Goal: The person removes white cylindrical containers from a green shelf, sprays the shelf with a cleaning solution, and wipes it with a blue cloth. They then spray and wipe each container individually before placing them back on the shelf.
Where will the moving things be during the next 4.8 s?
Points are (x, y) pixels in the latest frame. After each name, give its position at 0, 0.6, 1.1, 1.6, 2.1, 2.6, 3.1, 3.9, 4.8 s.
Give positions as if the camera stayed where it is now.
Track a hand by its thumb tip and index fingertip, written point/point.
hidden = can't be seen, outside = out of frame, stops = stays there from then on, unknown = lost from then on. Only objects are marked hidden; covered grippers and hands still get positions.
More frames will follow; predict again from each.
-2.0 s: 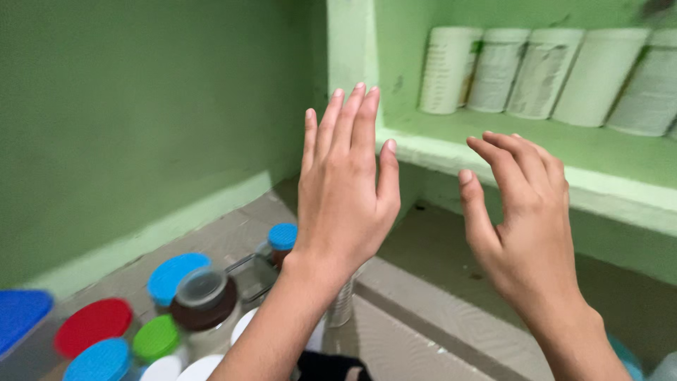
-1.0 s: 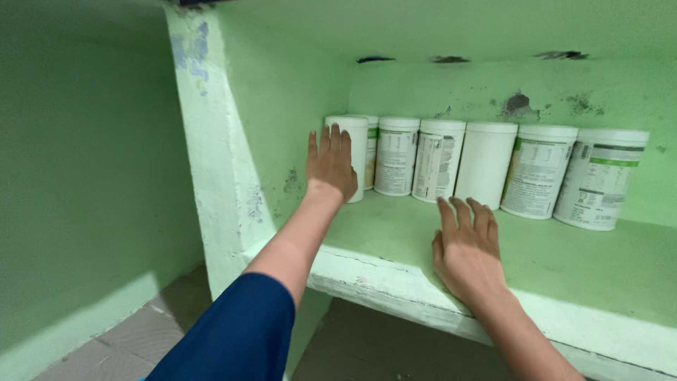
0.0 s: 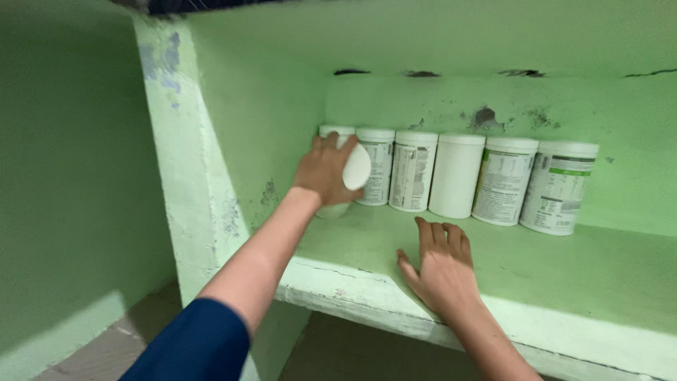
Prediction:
white ribbed plastic container: (342, 182) (370, 251) outside hidden hidden hidden hidden hidden hidden
left hand: (358, 194)/(354, 136) (393, 256)/(364, 158) unknown
right hand: (398, 253)/(421, 216) (357, 334)/(414, 237) outside unknown

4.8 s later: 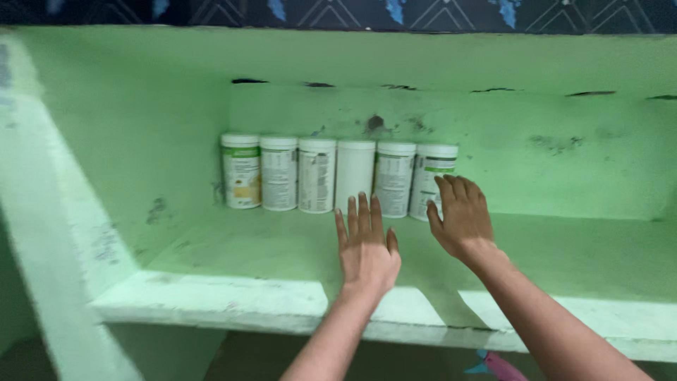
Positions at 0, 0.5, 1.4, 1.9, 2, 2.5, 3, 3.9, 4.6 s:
white container with green-banded nutrition label: (431, 180) (431, 180) (445, 190) (464, 215) (467, 223) (338, 283) outside hidden hidden
left hand: (391, 230)/(370, 197) (448, 246)/(440, 210) (437, 253)/(422, 216) (419, 281)/(400, 247) (429, 296)/(400, 252) (369, 345)/(252, 240) unknown
right hand: (431, 204)/(440, 175) (452, 186)/(465, 152) (429, 179)/(446, 142) (444, 199)/(458, 151) (445, 200)/(460, 153) (371, 186)/(402, 99) unknown

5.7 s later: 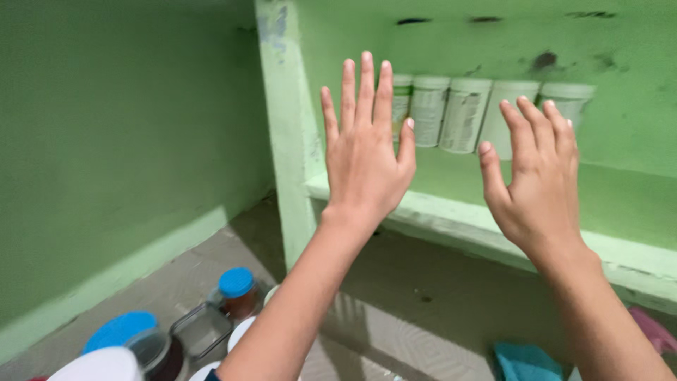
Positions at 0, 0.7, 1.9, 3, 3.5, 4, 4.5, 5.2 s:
white container with text and barcode label: (567, 108) (567, 108) (566, 121) (495, 149) (282, 213) (269, 252) (272, 259) (272, 260)
left hand: (407, 123)/(382, 63) (525, 145)/(517, 108) (532, 180)/(523, 154) (509, 215)/(439, 141) (307, 263)/(251, 202) (276, 281)/(242, 242) (275, 287)/(248, 252) (248, 250)/(224, 222)
right hand: (487, 149)/(508, 105) (580, 150)/(603, 117) (558, 131)/(576, 85) (489, 131)/(516, 86) (298, 238)/(311, 211) (269, 273)/(301, 240) (270, 282)/(301, 249) (292, 263)/(300, 227)

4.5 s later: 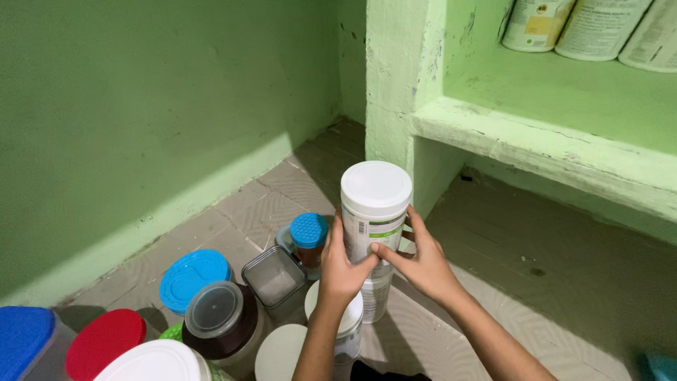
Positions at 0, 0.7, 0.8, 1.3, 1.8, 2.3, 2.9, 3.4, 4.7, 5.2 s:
plain white container with ribbed side: outside outside outside outside outside outside outside outside outside (386, 263)
left hand: (378, 251)/(341, 204) (366, 217)/(335, 176) (385, 198)/(355, 150) (604, 139)/(596, 23) outside outside outside outside outside (398, 337)/(320, 229)
right hand: (375, 247)/(406, 204) (424, 237)/(438, 186) (444, 225)/(458, 170) outside unknown

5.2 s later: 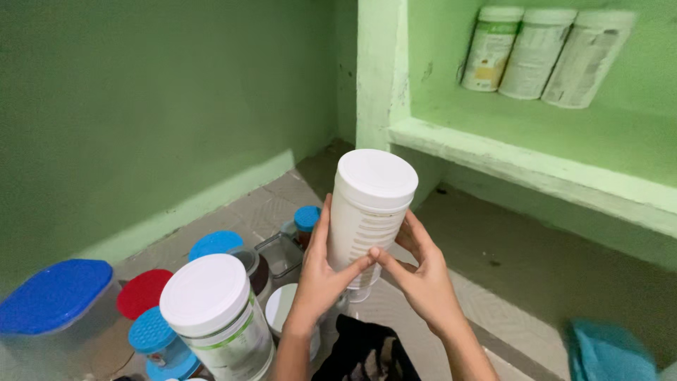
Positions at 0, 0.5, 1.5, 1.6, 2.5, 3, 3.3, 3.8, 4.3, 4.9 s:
plain white container with ribbed side: (367, 217) (338, 235) (331, 236) stops
white container with worn text label: (587, 59) (587, 59) (587, 59) (587, 59) (587, 59) (587, 59) (587, 59) (587, 59) (587, 59) (600, 48)
left hand: (373, 259)/(328, 195) (346, 269)/(304, 225) (320, 250)/(279, 223) (338, 234)/(296, 200) (633, 66)/outside (605, 99)/(595, 50) (600, 119)/(579, 71) (603, 118)/(579, 70) (602, 123)/(576, 74) (598, 129)/(576, 74)
right hand: (375, 251)/(399, 206) (346, 265)/(367, 228) (377, 259)/(384, 231) (398, 244)/(406, 215) outside (662, 78)/outside (616, 78)/(657, 26) (575, 54)/(624, 6) (568, 57)/(625, 3) (572, 43)/outside

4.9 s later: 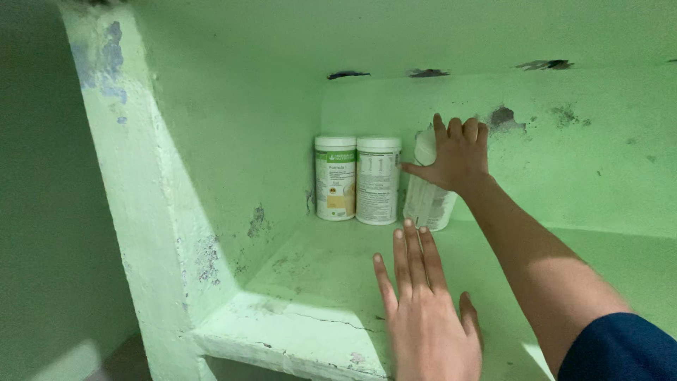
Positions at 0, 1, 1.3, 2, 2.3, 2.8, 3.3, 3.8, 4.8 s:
white container with worn text label: (431, 185) (508, 228) (557, 288) hidden hidden hidden hidden hidden hidden
left hand: (467, 292)/(416, 225) (508, 350)/(413, 261) outside/(443, 251) unknown
right hand: (405, 172)/(442, 118) (500, 221)/(514, 138) (536, 268)/(552, 127) unknown

